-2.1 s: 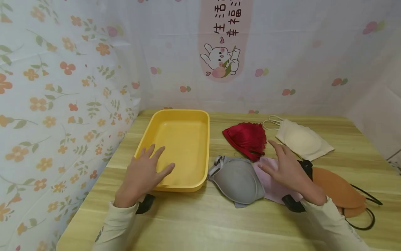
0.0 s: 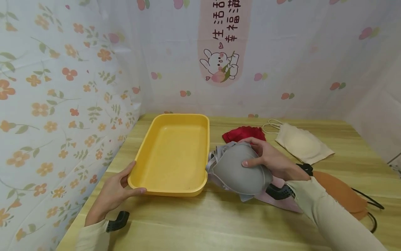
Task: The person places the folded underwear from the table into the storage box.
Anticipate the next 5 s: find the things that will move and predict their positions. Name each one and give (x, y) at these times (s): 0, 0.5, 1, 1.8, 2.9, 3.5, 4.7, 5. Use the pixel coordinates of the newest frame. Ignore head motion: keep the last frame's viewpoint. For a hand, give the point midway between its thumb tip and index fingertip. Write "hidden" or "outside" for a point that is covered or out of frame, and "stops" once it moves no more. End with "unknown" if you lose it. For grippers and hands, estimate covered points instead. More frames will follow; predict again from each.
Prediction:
gray bra: (240, 169) (221, 138) (188, 132) (179, 140) stops
right hand: (241, 154) (220, 123) (194, 120) (190, 130) (224, 117) (254, 127) (252, 131) (253, 128)

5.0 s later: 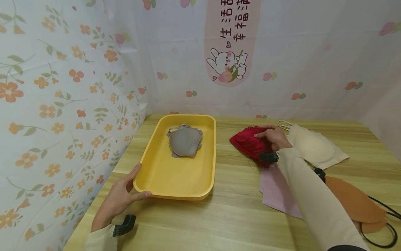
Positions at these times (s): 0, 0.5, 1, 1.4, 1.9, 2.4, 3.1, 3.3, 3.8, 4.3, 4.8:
red satin bra: (251, 142) (251, 135) (245, 129) (232, 123) (206, 118) (173, 128) (176, 162) (181, 167) (182, 176) stops
right hand: (261, 130) (258, 121) (251, 114) (238, 107) (213, 98) (179, 108) (178, 145) (181, 152) (188, 165) (189, 164) (203, 153)

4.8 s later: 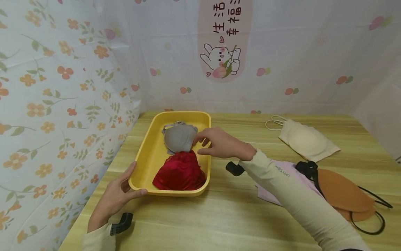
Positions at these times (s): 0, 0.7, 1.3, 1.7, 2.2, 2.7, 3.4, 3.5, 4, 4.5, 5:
pink bra: (293, 176) (293, 176) (293, 176) (285, 185) (275, 175) (270, 163) (262, 149) (259, 147) (247, 137) (234, 130) (221, 119)
right hand: (198, 150) (251, 156) (281, 174) (282, 173) (276, 165) (276, 150) (269, 134) (269, 133) (257, 122) (246, 113) (235, 103)

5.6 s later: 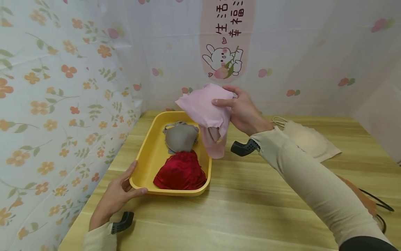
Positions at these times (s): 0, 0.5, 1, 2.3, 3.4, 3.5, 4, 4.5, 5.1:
pink bra: (207, 108) (190, 104) (184, 116) (182, 135) (186, 137) stops
right hand: (220, 93) (203, 89) (195, 104) (191, 130) (221, 126) (228, 125) (264, 126) (290, 127) (312, 131)

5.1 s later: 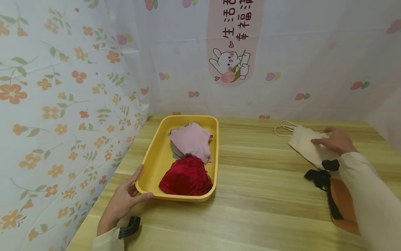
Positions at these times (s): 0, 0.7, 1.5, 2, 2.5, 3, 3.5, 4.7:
cream bra: (315, 146) (316, 148) (314, 142) (313, 138) (299, 128) (279, 125) (246, 128) (195, 140)
right hand: (322, 136) (328, 144) unknown

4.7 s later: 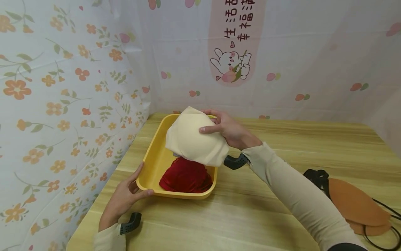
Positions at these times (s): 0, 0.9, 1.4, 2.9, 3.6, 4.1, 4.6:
cream bra: (196, 138) (187, 164) (185, 172) stops
orange bra with black straps: (358, 205) (358, 205) (358, 205) (358, 205) (358, 205) (354, 198) (360, 189)
right hand: (200, 122) (185, 152) (189, 161) (302, 172) (354, 193) (355, 197) (363, 182)

